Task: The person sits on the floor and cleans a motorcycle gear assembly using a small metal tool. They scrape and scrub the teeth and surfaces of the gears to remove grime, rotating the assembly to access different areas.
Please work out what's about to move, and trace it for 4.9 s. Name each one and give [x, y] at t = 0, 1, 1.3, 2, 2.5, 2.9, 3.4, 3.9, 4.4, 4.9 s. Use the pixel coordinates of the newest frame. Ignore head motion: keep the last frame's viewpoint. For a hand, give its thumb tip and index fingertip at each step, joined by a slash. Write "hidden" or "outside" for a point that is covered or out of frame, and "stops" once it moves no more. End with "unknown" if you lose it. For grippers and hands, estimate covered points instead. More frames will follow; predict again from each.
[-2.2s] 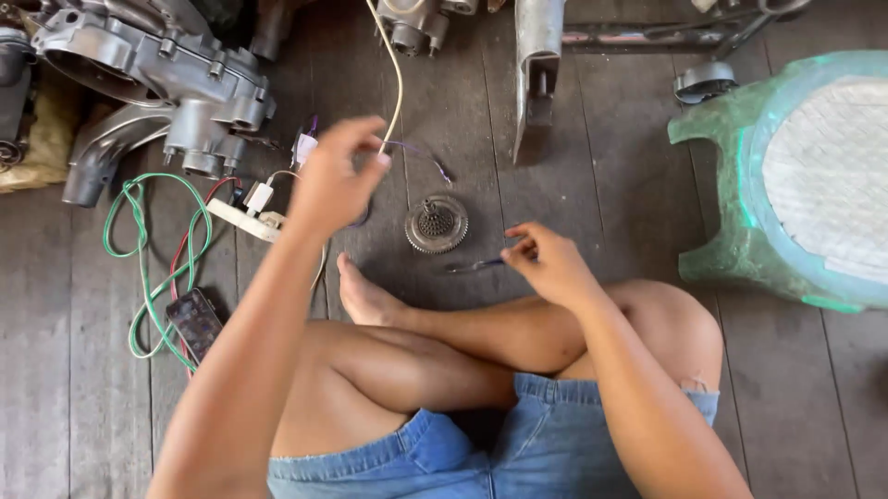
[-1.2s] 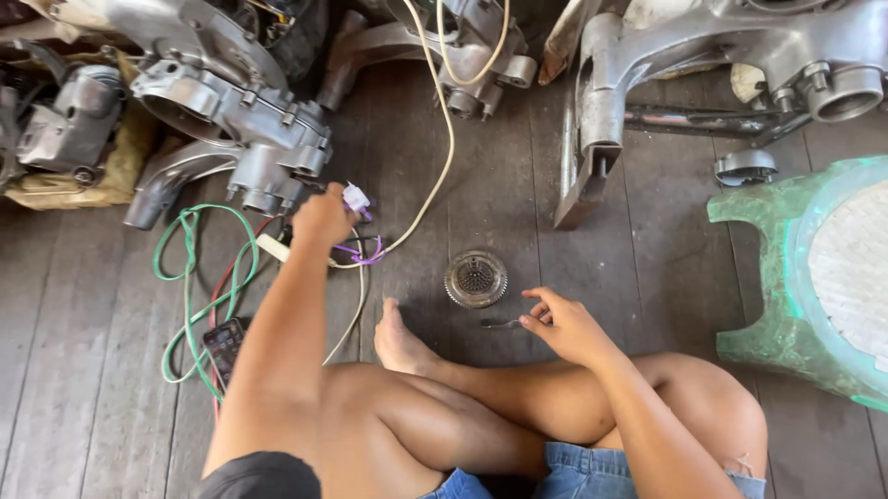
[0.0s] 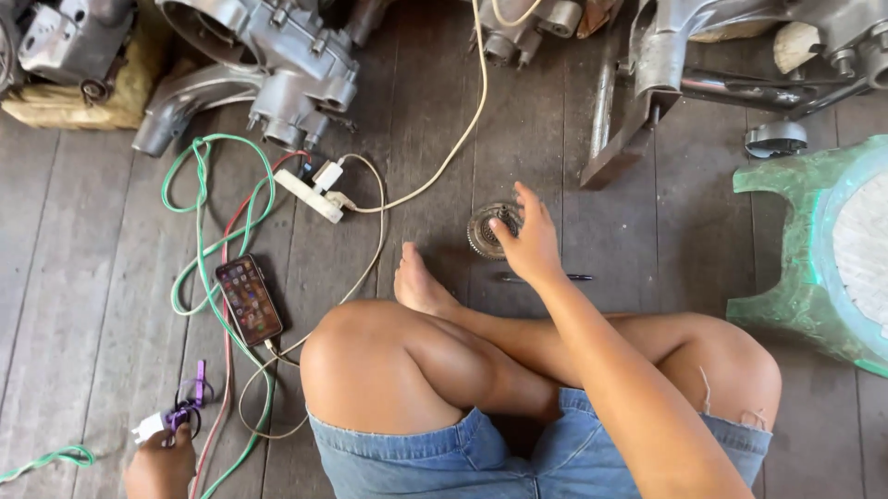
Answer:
metal gear cluster on shaft: [493, 229] [550, 241] [563, 270] [518, 255] [511, 255] [492, 248] [492, 247] [476, 237] [475, 247] [477, 254]
small dark-handled cleaning brush: [547, 277] [547, 277] [547, 276] [547, 271] [548, 267] [537, 261] [513, 283] [532, 276] [549, 260] [553, 282]
left hand: [179, 427]/[163, 436] [528, 219]/[523, 196] [540, 277]/[534, 212] [465, 261]/[477, 201] [481, 261]/[469, 201] [454, 243]/[459, 198] [431, 239]/[456, 195] [406, 241]/[436, 176] [405, 234]/[478, 192] [418, 226]/[495, 193]
right hand: [497, 226]/[520, 187] [589, 215]/[577, 220] [619, 236]/[597, 230] [564, 267]/[565, 262] [566, 281]/[557, 262] [557, 274]/[546, 260] [547, 288]/[542, 280] [558, 295]/[553, 288] [568, 288]/[565, 282] [570, 286]/[566, 276]

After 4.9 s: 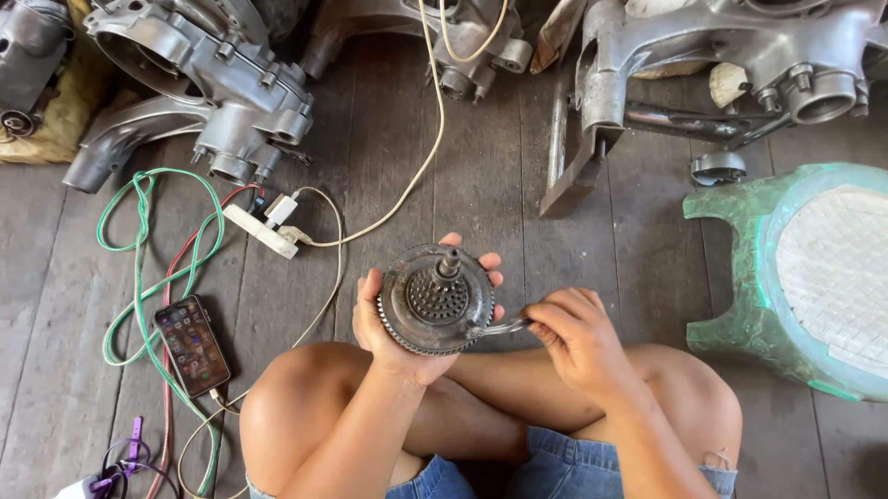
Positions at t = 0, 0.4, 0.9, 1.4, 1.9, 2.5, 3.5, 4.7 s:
metal gear cluster on shaft: [437, 295] [445, 294] [435, 284] [423, 281] [433, 288] [448, 291] [456, 296] [496, 350]
small dark-handled cleaning brush: [511, 326] [600, 263] [515, 311] [475, 329] [475, 339] [451, 306] [515, 299] [529, 315]
left hand: [372, 271]/[451, 237] [378, 276]/[443, 242] [384, 281]/[411, 239] [363, 283]/[391, 231] [395, 295]/[401, 236] [394, 273]/[434, 235] [415, 280]/[436, 238] [452, 311]/[516, 280]
right hand: [529, 328]/[524, 318] [609, 282]/[604, 282] [532, 324]/[529, 318] [492, 357]/[486, 330] [495, 374]/[484, 335] [475, 348]/[461, 317] [528, 333]/[521, 308] [557, 310]/[544, 304]

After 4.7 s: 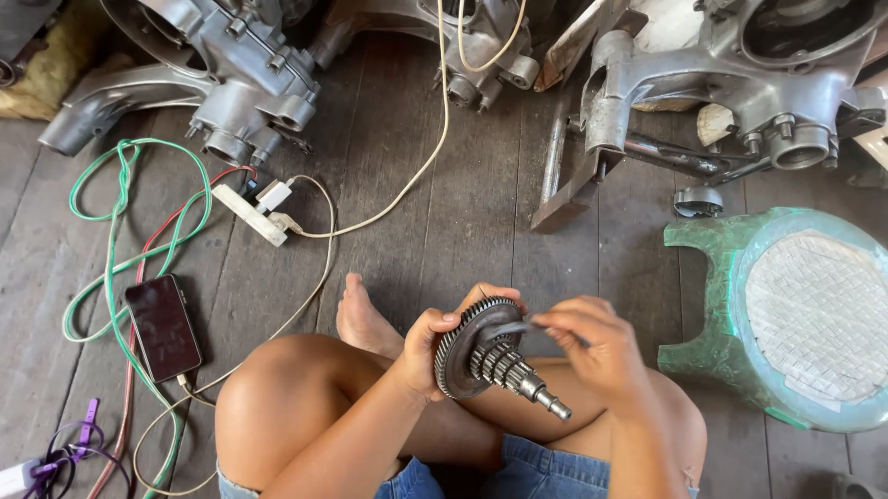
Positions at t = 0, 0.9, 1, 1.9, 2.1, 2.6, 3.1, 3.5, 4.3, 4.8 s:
metal gear cluster on shaft: [491, 358] [493, 353] [492, 354] [476, 324] [444, 292] [428, 285] [423, 286] [427, 284] [436, 287] [446, 297]
small dark-handled cleaning brush: [522, 327] [536, 314] [525, 325] [520, 301] [495, 312] [472, 327] [480, 325] [464, 352] [500, 330] [477, 330]
left hand: [452, 316]/[515, 291] [473, 316]/[514, 287] [481, 315]/[513, 297] [433, 286]/[488, 263] [388, 274]/[437, 245] [381, 276]/[402, 245] [371, 278]/[399, 246] [374, 281]/[399, 233] [392, 281]/[410, 243] [407, 286]/[433, 252]
right hand: [550, 324]/[539, 317] [548, 309]/[540, 306] [544, 315]/[535, 312] [525, 310]/[517, 302] [505, 326]/[496, 316] [481, 349]/[479, 326] [492, 345]/[487, 326] [480, 364]/[475, 345] [512, 346]/[508, 330] [489, 346]/[485, 328]

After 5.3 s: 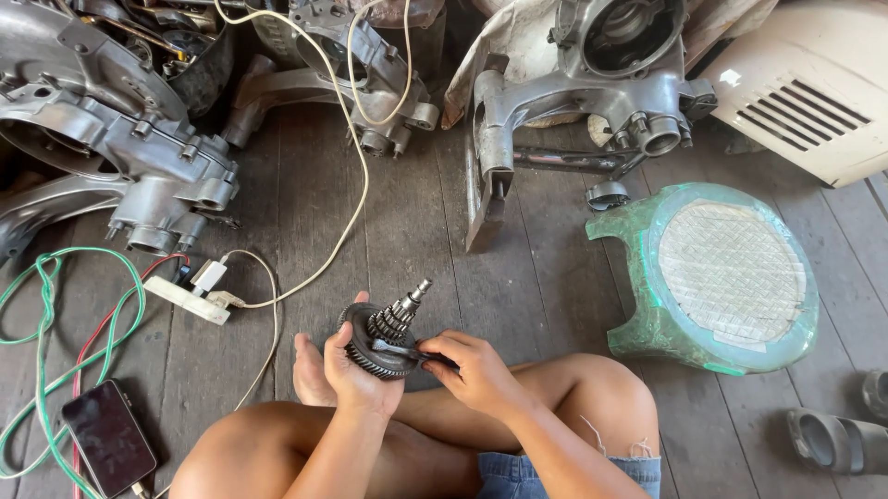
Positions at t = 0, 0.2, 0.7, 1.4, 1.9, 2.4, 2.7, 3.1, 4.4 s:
metal gear cluster on shaft: [383, 331] [385, 331] [377, 331] [382, 325] [383, 327] [386, 326] [389, 329] [390, 331] [343, 333]
small dark-handled cleaning brush: [416, 353] [416, 355] [429, 350] [422, 342] [426, 344] [439, 330] [435, 336] [442, 330] [417, 342]
left hand: [344, 329]/[364, 293] [345, 329]/[363, 294] [330, 326]/[340, 296] [348, 322]/[350, 291] [345, 322]/[354, 293] [338, 319]/[363, 287] [344, 320]/[364, 291] [341, 319]/[362, 291] [343, 356]/[301, 300]
right hand: [428, 369]/[421, 351] [428, 369]/[420, 352] [439, 357]/[435, 352] [435, 351]/[426, 338] [439, 355]/[431, 344] [451, 340]/[446, 328] [438, 337]/[436, 337] [447, 332]/[445, 330] [430, 359]/[423, 344]

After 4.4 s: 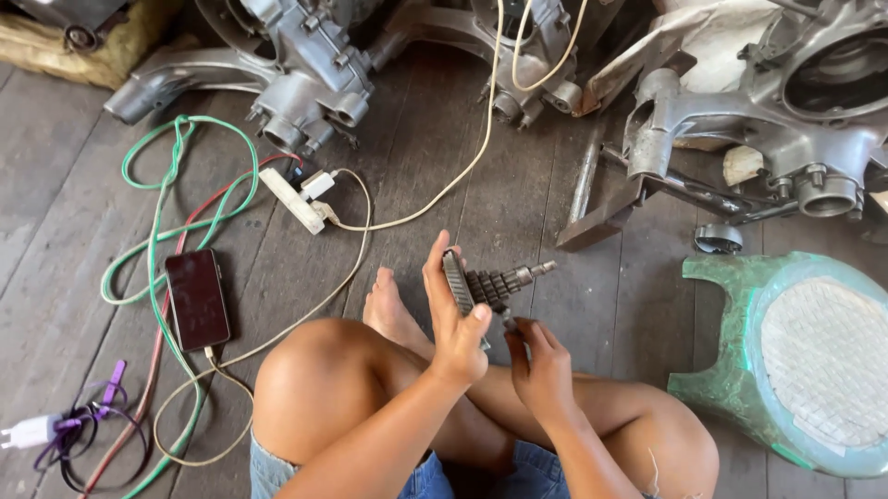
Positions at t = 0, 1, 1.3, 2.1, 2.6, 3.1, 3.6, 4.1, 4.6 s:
metal gear cluster on shaft: [481, 288] [538, 324] [503, 297] [486, 287] [504, 309] [506, 330] [535, 368] [535, 361] [535, 359]
small dark-handled cleaning brush: [511, 323] [594, 337] [555, 321] [522, 333] [555, 342] [551, 359] [553, 353] [558, 344] [562, 333]
left hand: [481, 310]/[447, 241] [558, 375]/[525, 276] [490, 300]/[470, 237] [444, 264]/[475, 243] [456, 275]/[525, 238] [471, 307]/[549, 258] [509, 321]/[571, 301] [526, 301]/[545, 295] [522, 306]/[548, 296]
right hand: [517, 344]/[517, 327] [617, 369]/[613, 339] [565, 350]/[569, 322] [540, 347]/[537, 327] [567, 358]/[563, 339] [549, 372]/[549, 339] [580, 366]/[572, 342] [575, 340]/[567, 333] [566, 332]/[560, 326]

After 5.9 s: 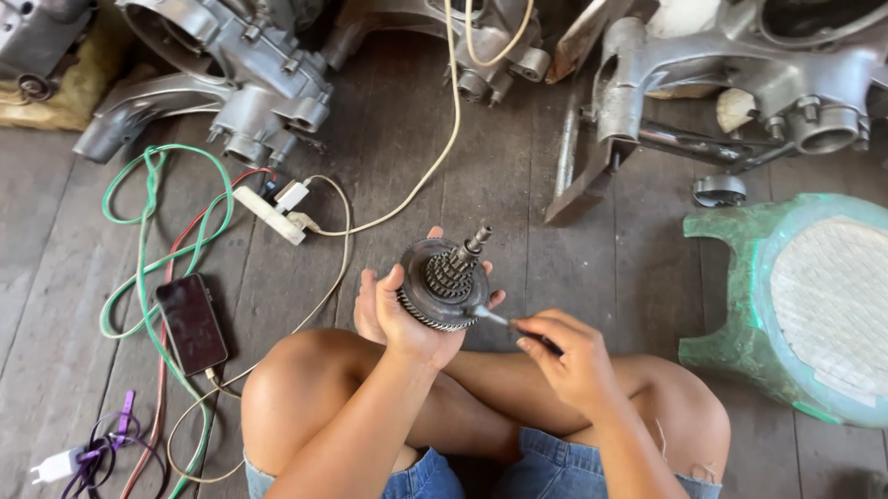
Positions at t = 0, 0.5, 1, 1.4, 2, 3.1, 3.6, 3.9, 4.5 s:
metal gear cluster on shaft: [447, 277] [456, 288] [461, 298] [469, 309] [472, 306] [460, 288] [463, 288] [464, 291] [473, 299]
small dark-handled cleaning brush: [511, 324] [540, 299] [539, 320] [545, 299] [546, 325] [513, 307] [511, 308] [499, 316] [523, 306]
left hand: [397, 270]/[437, 231] [398, 278]/[457, 223] [412, 283]/[474, 231] [412, 288]/[489, 238] [413, 285]/[490, 236] [405, 258]/[444, 261] [412, 260]/[441, 258] [416, 263]/[445, 254] [423, 268]/[444, 251]
right hand: [520, 343]/[516, 324] [545, 327]/[539, 309] [552, 331]/[549, 315] [550, 320]/[551, 314] [550, 353]/[550, 335] [524, 313]/[523, 306] [520, 311]/[517, 307] [509, 318]/[506, 314] [530, 317]/[527, 313]

